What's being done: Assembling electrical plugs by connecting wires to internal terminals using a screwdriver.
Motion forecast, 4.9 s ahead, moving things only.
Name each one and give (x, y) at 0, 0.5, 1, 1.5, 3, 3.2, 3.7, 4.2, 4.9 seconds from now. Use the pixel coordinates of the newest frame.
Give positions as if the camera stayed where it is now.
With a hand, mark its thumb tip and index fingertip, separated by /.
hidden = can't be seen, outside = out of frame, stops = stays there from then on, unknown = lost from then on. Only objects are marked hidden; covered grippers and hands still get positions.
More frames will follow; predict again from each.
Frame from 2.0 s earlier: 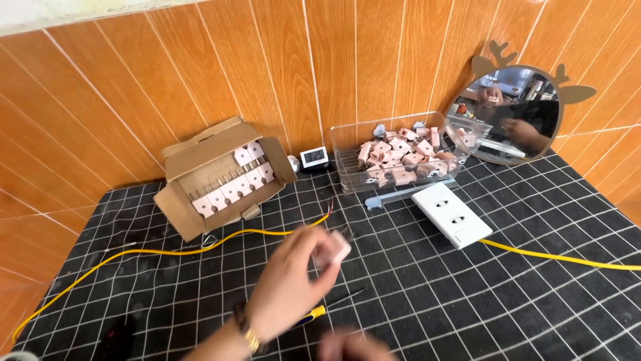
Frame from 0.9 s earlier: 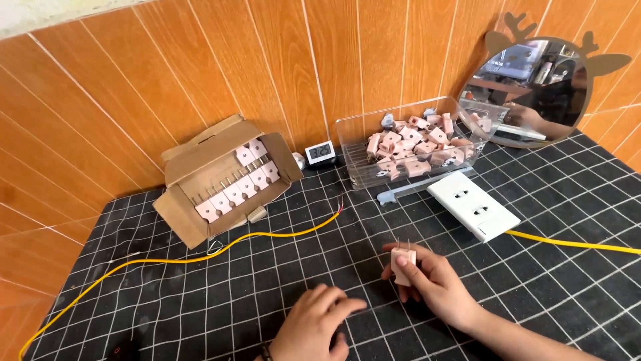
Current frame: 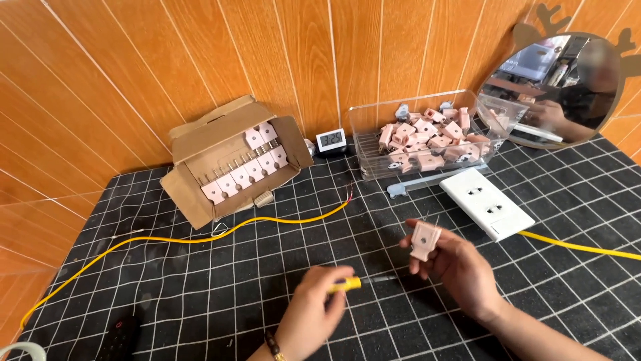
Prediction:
yellow and blue screwdriver: (358, 283) (362, 288) (354, 281) (359, 286) (366, 299) (366, 298) (370, 309) (368, 302) (374, 306)
pink two-pin plug: (425, 240) (424, 253) (414, 247) (415, 255) (427, 277) (427, 277) (432, 284) (431, 284) (433, 275)
left hand: (341, 294)/(353, 272) (353, 302)/(358, 281) (346, 297)/(348, 274) (351, 300)/(355, 279) (355, 304)/(369, 292) (356, 305)/(370, 292) (357, 303)/(373, 311) (352, 302)/(363, 292) (361, 303)/(375, 306)
right hand: (438, 241)/(406, 224) (440, 252)/(398, 240) (410, 262)/(399, 229) (402, 271)/(394, 246) (430, 248)/(405, 272) (423, 249)/(410, 273) (440, 277)/(420, 290) (436, 268)/(421, 294) (439, 255)/(422, 286)

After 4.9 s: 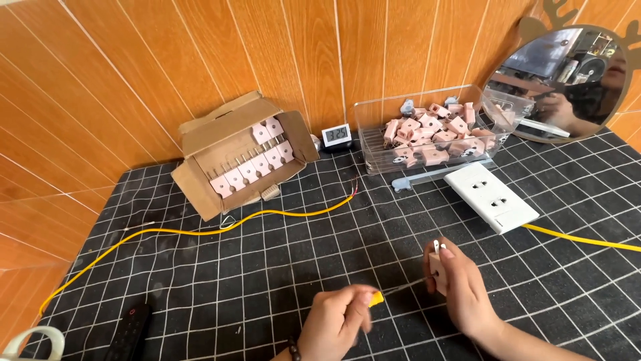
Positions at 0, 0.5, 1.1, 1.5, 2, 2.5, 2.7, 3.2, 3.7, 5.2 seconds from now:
yellow and blue screwdriver: (380, 297) (371, 288) (366, 281) stops
pink two-pin plug: (438, 267) (430, 270) (425, 262) stops
left hand: (367, 293)/(380, 297) (366, 294)/(368, 279) (359, 289)/(363, 273) (358, 287)/(367, 279) (359, 287)/(363, 274) (359, 288)/(362, 275) (351, 281)/(365, 284) (369, 295)/(369, 279) (363, 292)/(367, 278) (369, 295)/(366, 278)
right hand: (443, 247)/(426, 278) (432, 245)/(417, 273) (426, 247)/(409, 262) (426, 243)/(407, 254) (426, 241)/(408, 254) (423, 243)/(406, 253) (420, 246)/(405, 257) stops

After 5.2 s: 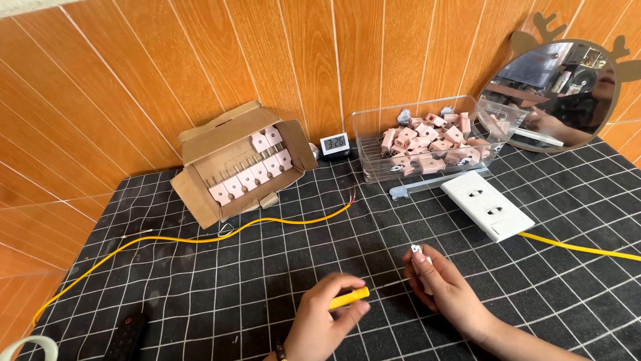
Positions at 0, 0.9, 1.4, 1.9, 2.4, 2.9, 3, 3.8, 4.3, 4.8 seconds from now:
yellow and blue screwdriver: (366, 292) (360, 285) (366, 292) (360, 284) (364, 289) (354, 278) (353, 277) (354, 281) (356, 282) (351, 278)
pink two-pin plug: (422, 268) (424, 265) (416, 261) (415, 259) (403, 257) (411, 247) (409, 250) stops
left hand: (367, 303)/(364, 286) (350, 288)/(355, 281) (356, 292)/(365, 284) (349, 287)/(360, 279) (356, 295)/(363, 281) (345, 287)/(353, 273) (345, 286)/(352, 272) (339, 291)/(355, 282) (340, 294)/(351, 275) (349, 285)/(349, 270)
right hand: (416, 254)/(401, 266) (418, 249)/(404, 248) (413, 255)/(400, 233) (413, 251)/(398, 235) (403, 266)/(395, 241) (417, 244)/(401, 238) (421, 243)/(393, 248) (421, 245)/(397, 257) (421, 249)/(394, 250) (415, 253)/(392, 255)

